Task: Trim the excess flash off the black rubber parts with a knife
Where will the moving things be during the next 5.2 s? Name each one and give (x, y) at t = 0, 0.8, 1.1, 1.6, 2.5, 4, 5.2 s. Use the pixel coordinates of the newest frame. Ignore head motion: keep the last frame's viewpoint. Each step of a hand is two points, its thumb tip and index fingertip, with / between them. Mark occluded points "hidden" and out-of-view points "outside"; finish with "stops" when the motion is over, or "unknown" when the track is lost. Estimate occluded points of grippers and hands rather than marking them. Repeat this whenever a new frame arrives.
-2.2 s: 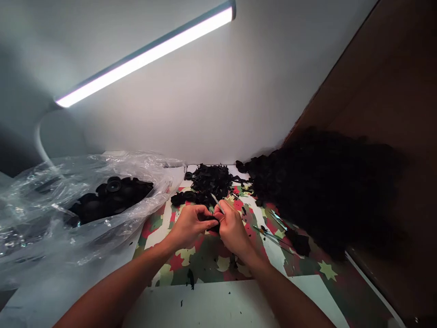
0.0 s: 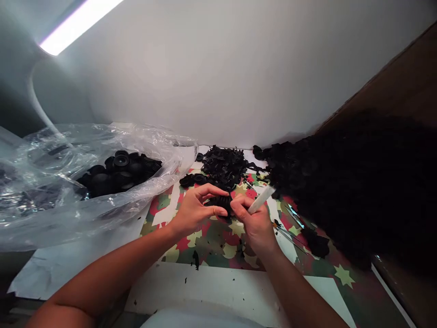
white-handled knife: (259, 201) (261, 206) (264, 206) (244, 195) (288, 210) (264, 207) (249, 192)
black rubber part: (221, 204) (220, 204) (221, 204) (116, 155) hidden hidden hidden
black rubber part: hidden hidden hidden (222, 211) (222, 201) (221, 197) (214, 201)
left hand: (230, 213)/(227, 193) (226, 210)/(223, 195) (224, 208)/(218, 190) (130, 158)/(134, 143) (222, 206)/(221, 196) (221, 202)/(220, 188) (217, 205)/(214, 202)
right hand: (231, 201)/(233, 216) (232, 202)/(230, 216) (231, 205)/(230, 219) (235, 199)/(233, 198) (273, 191)/(243, 191) (242, 194)/(233, 195) (244, 195)/(242, 199)

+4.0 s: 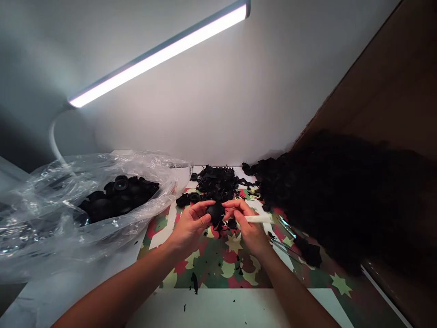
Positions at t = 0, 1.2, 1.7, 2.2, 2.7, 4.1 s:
white-handled knife: (254, 219) (241, 206) (239, 215) (244, 211) (242, 214) (237, 216)
left hand: (214, 216)/(214, 204) (212, 220)/(209, 217) (217, 224)/(215, 216) (211, 217)/(209, 212) (216, 220)/(210, 218) (220, 227)/(220, 211)
right hand: (234, 209)/(226, 209) (237, 210)/(236, 214) (220, 217)/(220, 228) stops

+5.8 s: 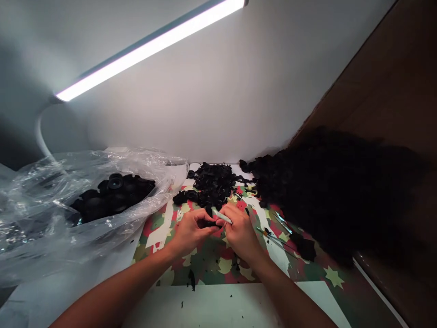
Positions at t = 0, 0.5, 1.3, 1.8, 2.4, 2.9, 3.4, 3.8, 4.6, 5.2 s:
white-handled knife: (223, 217) (225, 220) (213, 225) (240, 207) (247, 214) (246, 212) (238, 220) (218, 211) (239, 210) (231, 239)
black rubber part: (207, 221) (206, 222) (208, 225) (209, 218) (213, 221) (213, 217) (207, 215) (101, 178) hidden hidden
left hand: (220, 226)/(216, 226) (219, 227)/(214, 228) (215, 228)/(214, 233) (218, 225)/(213, 216) (215, 227)/(214, 214) (214, 225)/(213, 210) (213, 218)/(215, 207) (116, 173)/(119, 166) (212, 222)/(212, 209) (207, 219)/(208, 199)
right hand: (220, 219)/(219, 225) (221, 220)/(217, 226) (220, 226)/(214, 229) (231, 212)/(235, 217) (219, 220)/(218, 232) (221, 219)/(222, 229) (224, 217)/(218, 225) (214, 214)/(216, 216) (228, 207)/(219, 209) (214, 221)/(214, 229)

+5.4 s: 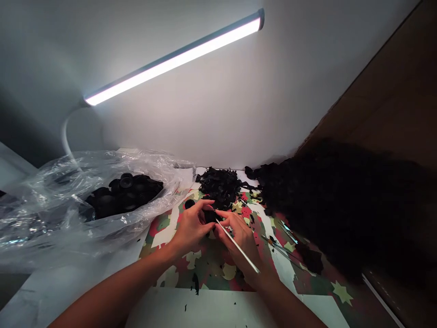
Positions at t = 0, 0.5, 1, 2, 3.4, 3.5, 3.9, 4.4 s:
white-handled knife: (237, 245) (250, 223) (249, 222) (234, 215) (247, 207) (243, 210) (232, 221) (270, 237)
black rubber part: (210, 216) (209, 215) (212, 218) (217, 224) (217, 228) (216, 224) (218, 219) (217, 215)
black rubber part with flash: (190, 204) (190, 204) (195, 205) (204, 208) (207, 242) (207, 239) (211, 236) (213, 230)
left hand: (212, 223)/(214, 203) (215, 222)/(214, 200) (218, 223)/(219, 209) (225, 225)/(219, 227) (221, 229)/(216, 227) (218, 226)/(214, 223) (218, 220)/(221, 209) (216, 220)/(215, 204)
right hand: (218, 224)/(217, 229) (234, 211)/(232, 217) (234, 219)/(225, 210) (228, 216)/(229, 225) (236, 209)/(239, 218) (229, 214)/(231, 222) (216, 224)/(219, 228) (246, 214)/(229, 215)

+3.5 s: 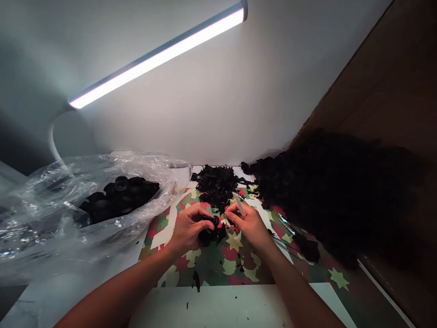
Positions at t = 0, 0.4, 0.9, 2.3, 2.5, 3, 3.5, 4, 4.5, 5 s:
white-handled knife: (240, 206) (229, 218) (266, 231) (247, 199) (221, 212) (214, 233) (232, 214) (241, 207) (222, 220) (225, 216)
black rubber part: (214, 221) (216, 216) (214, 212) (213, 214) (212, 216) (206, 210) (214, 214) (212, 217) (216, 224) (212, 226)
black rubber part with flash: (205, 237) (209, 233) (211, 228) (211, 232) (212, 235) (219, 246) (224, 239) stops
left hand: (216, 223)/(212, 221) (215, 217)/(218, 206) (212, 217)/(212, 202) (209, 211)/(212, 209) (216, 219)/(213, 213) (202, 197)/(201, 206) (218, 220)/(214, 209) (215, 216)/(212, 211) (222, 227)/(219, 226) (223, 230)/(215, 232)
right hand: (226, 211)/(229, 218) (213, 222)/(217, 225) (242, 209)/(226, 212) (238, 202)/(234, 205) (216, 218)/(216, 216) (215, 234)/(221, 242) (218, 215)/(219, 226) (221, 215)/(226, 229) (227, 218)/(223, 225) (222, 221)/(221, 228)

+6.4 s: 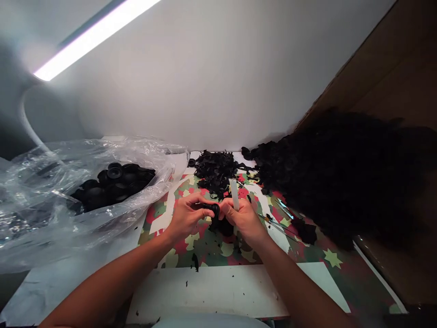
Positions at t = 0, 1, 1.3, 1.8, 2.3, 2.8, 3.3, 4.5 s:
white-handled knife: (235, 196) (233, 194) (242, 192) (237, 204) (240, 191) (252, 186) (259, 192) (254, 211)
black rubber part: (213, 210) (214, 207) (215, 197) (212, 201) (216, 202) (210, 197) (144, 174) hidden
black rubber part with flash: (223, 227) (223, 227) (223, 227) (223, 227) (223, 227) (223, 227) (223, 227) (218, 205)
left hand: (216, 211)/(214, 205) (213, 211)/(210, 184) (218, 213)/(208, 185) (215, 210)/(212, 194) (216, 208)/(213, 196) (208, 198)/(214, 190) (158, 177)/(163, 164) (213, 205)/(213, 191)
right hand: (221, 200)/(220, 216) (220, 198)/(220, 210) (221, 200)/(221, 203) (218, 207)/(217, 206) (223, 203)/(226, 208) (235, 191)/(231, 195) (244, 188)/(244, 204) (233, 197)/(225, 197)

